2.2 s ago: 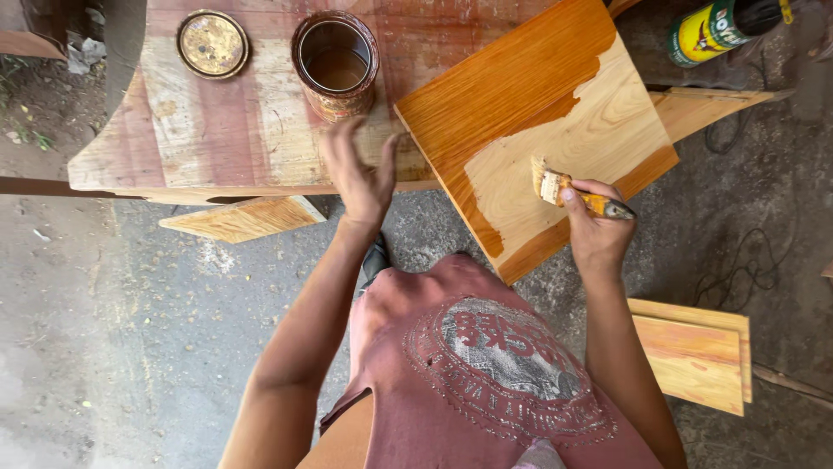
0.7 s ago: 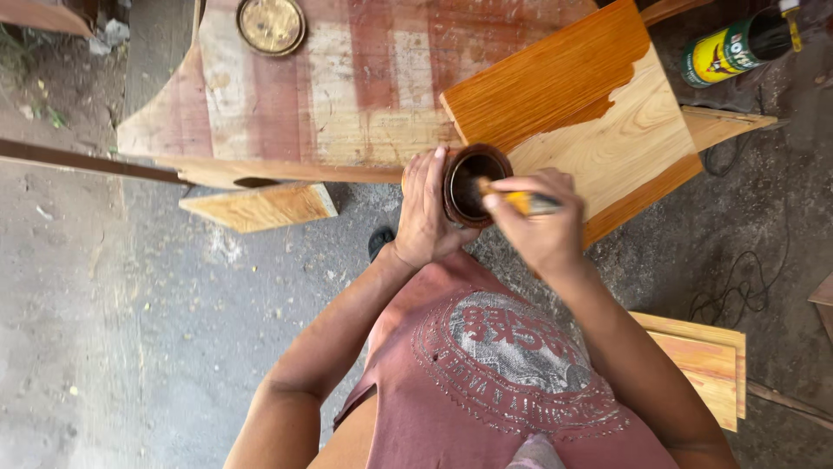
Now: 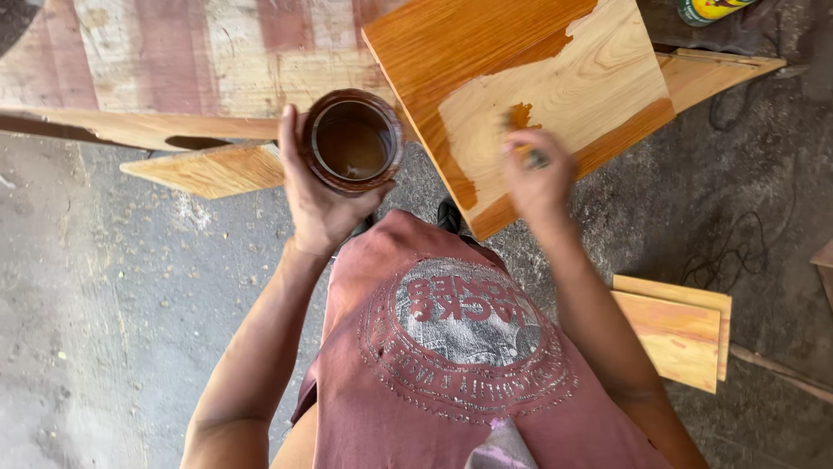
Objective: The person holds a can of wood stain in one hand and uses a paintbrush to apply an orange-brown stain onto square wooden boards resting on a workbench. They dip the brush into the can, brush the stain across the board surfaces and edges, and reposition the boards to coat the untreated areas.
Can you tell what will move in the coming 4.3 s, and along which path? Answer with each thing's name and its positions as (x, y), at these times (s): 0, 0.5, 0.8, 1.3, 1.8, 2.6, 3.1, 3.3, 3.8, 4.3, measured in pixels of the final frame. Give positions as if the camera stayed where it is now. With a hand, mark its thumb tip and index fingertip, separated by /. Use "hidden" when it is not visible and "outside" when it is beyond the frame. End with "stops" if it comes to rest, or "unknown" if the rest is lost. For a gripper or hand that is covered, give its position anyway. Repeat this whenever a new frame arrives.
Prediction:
can of wood stain: (353, 141) (359, 234) (371, 257) (359, 243) (351, 230) (343, 226) (364, 237) (367, 229) stops
paintbrush with orange and black handle: (523, 145) (533, 154) (584, 132) (523, 207) (514, 206) (622, 85) (583, 102) (470, 162) (491, 106) (488, 71)
left hand: (393, 184)/(289, 114) (408, 238)/(294, 245) (414, 254)/(309, 273) (402, 253)/(297, 249) (395, 235)/(289, 243) (390, 234)/(279, 239) (405, 243)/(302, 246) (409, 240)/(305, 237) (411, 240)/(305, 235) (410, 241)/(301, 244)
right hand: (509, 140)/(513, 136) (528, 156)/(534, 153) (546, 135)/(549, 136) (525, 213)/(513, 208) (532, 209)/(528, 201) (589, 91)/(590, 87) (553, 104)/(558, 102) (482, 164)/(485, 156) (483, 104)/(486, 102) (475, 54)/(479, 66)

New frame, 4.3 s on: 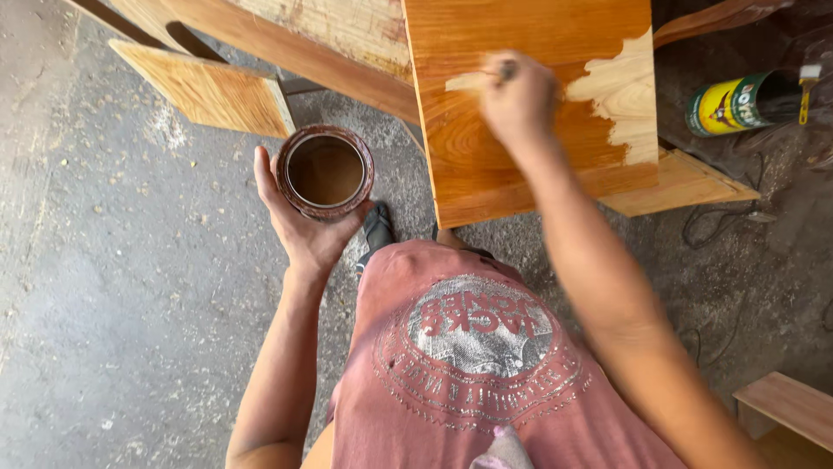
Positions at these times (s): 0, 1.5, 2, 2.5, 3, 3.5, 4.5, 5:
can of wood stain: (325, 171) (355, 157) (351, 155) (366, 154) (357, 167) (357, 158) (364, 147) (369, 153)
paintbrush with orange and black handle: (500, 70) (470, 113) (578, 104) (639, 50) (668, 29) (663, 84) (670, 158) (641, 172)
left hand: (369, 205)/(255, 157) (393, 192)/(288, 133) (390, 188)/(284, 133) (403, 193)/(300, 126) (398, 198)/(294, 139) (399, 187)/(292, 131) (403, 178)/(305, 118) (406, 185)/(316, 121)
right hand: (493, 48)/(493, 63) (487, 112)/(488, 111) (600, 89)/(600, 86) (620, 49)/(617, 50) (656, 29)/(654, 26) (642, 81)/(639, 77) (633, 152)/(634, 154) (625, 179)/(626, 175)

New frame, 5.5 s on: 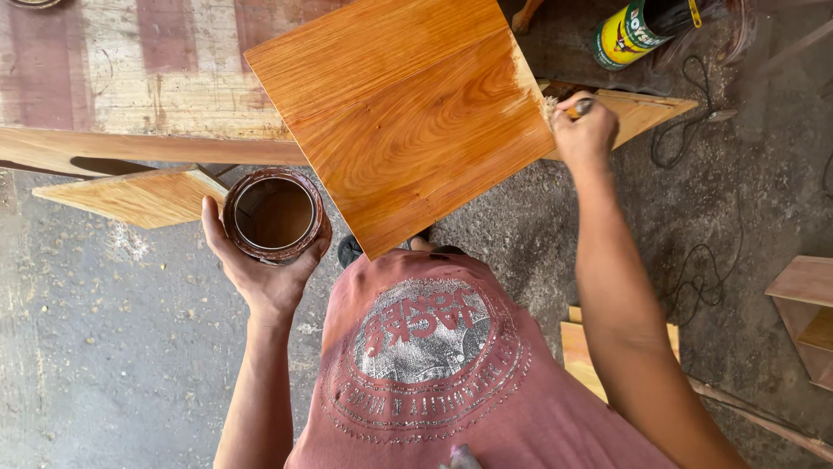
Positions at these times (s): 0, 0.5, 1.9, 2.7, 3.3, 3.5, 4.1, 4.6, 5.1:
can of wood stain: (273, 215) (262, 224) (359, 187) (337, 182) (308, 199) (301, 202) (296, 213) (274, 232) (262, 228)
paintbrush with orange and black handle: (569, 111) (561, 75) (373, 190) (515, 142) (519, 115) (527, 82) (523, 24) (571, 92) (560, 129)
left hand: (323, 234)/(206, 210) (319, 246)/(190, 223) (392, 226)/(315, 163) (370, 211)/(274, 160) (352, 226)/(236, 184) (348, 230)/(231, 193) (342, 238)/(222, 205) (323, 251)/(199, 231) (313, 249)/(192, 235)
right hand: (562, 106)/(564, 103) (543, 63)/(540, 66) (362, 201)/(356, 185) (516, 140)/(522, 127) (509, 119)/(511, 114) (518, 85)/(519, 82) (516, 19)/(516, 16) (544, 93)/(546, 92) (541, 137)/(541, 134)

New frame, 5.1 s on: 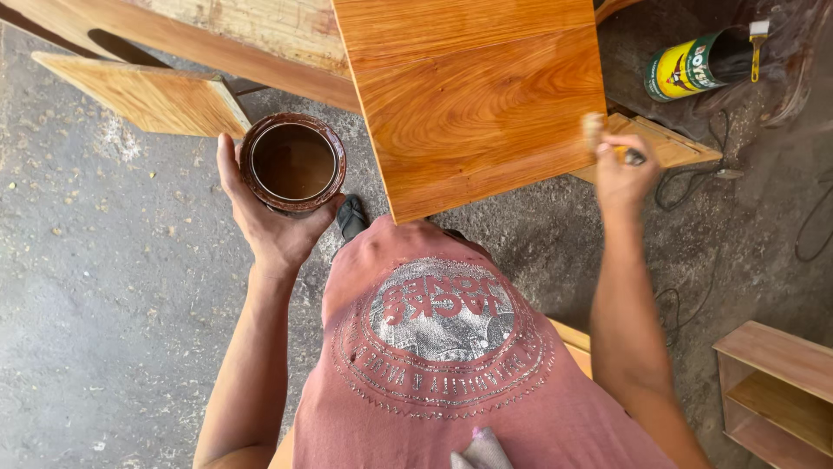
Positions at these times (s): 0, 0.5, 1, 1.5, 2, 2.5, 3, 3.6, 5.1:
can of wood stain: (293, 162) (271, 172) (247, 184) (223, 198) (215, 200) (204, 98) outside outside outside
paintbrush with orange and black handle: (613, 145) (485, 191) (406, 198) (636, 135) (531, 158) (497, 177) (372, 151) (402, 221) (372, 190)
left hand: (338, 198)/(219, 148) (319, 202)/(192, 165) (291, 209)/(158, 190) (280, 225)/(145, 204) (283, 218)/(132, 209) (245, 138)/(81, 43) (219, 36)/outside (292, 28)/outside outside
right hand: (590, 147)/(592, 145) (484, 199)/(479, 191) (420, 203)/(417, 197) (624, 137)/(627, 134) (521, 167)/(523, 161) (485, 177)/(492, 167) (345, 179)/(341, 167) (392, 224)/(398, 215) (362, 195)/(370, 180)

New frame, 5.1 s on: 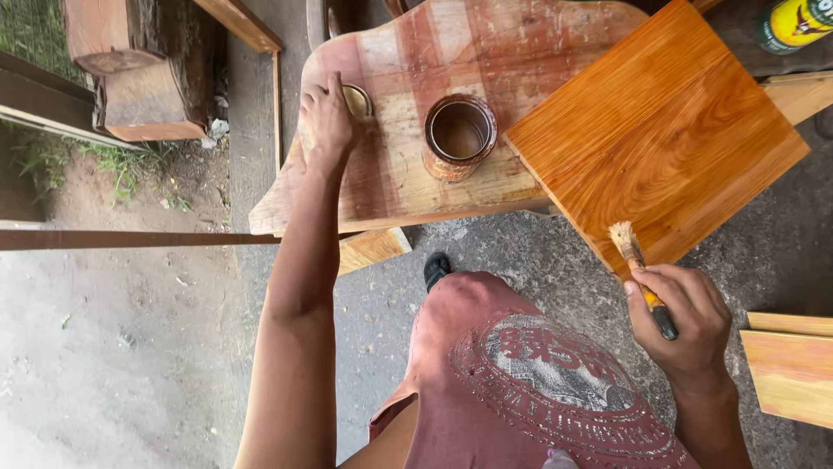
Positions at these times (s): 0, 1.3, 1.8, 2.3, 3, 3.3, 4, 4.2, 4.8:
can of wood stain: (458, 137) hidden (436, 133) (432, 165) (689, 110) outside outside outside outside
paintbrush with orange and black handle: (643, 280) (663, 293) (701, 322) outside outside outside outside outside outside
round metal can lid: (351, 103) hidden (443, 106) (436, 135) (721, 83) outside outside outside outside
right hand: (632, 286)/(638, 273) (656, 300)/(661, 296) (687, 323)/(700, 316) (823, 403)/outside outside outside outside outside outside

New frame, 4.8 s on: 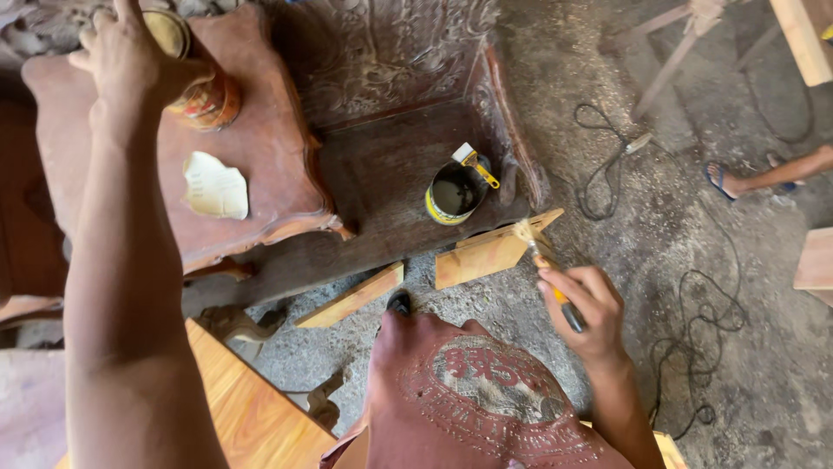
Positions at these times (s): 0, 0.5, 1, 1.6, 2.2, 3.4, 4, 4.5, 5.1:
paintbrush with orange and black handle: (549, 276) (418, 176) (170, 48) hidden hidden hidden hidden hidden hidden
square orange-stained wooden board: (241, 417) (241, 417) (241, 417) (241, 417) (241, 417) (241, 417) (241, 417) outside outside
left hand: (211, 76)/outside (249, 148)/(181, 119) (290, 242)/(241, 221) (459, 245)/(484, 246) (683, 351)/(662, 364) outside outside outside outside
right hand: (541, 287)/(544, 273) (422, 191)/(405, 176) (211, 40)/(153, 29) (474, 249)/(487, 218) (741, 430)/(751, 434) outside outside (268, 363)/(281, 360) (297, 438)/(292, 417)

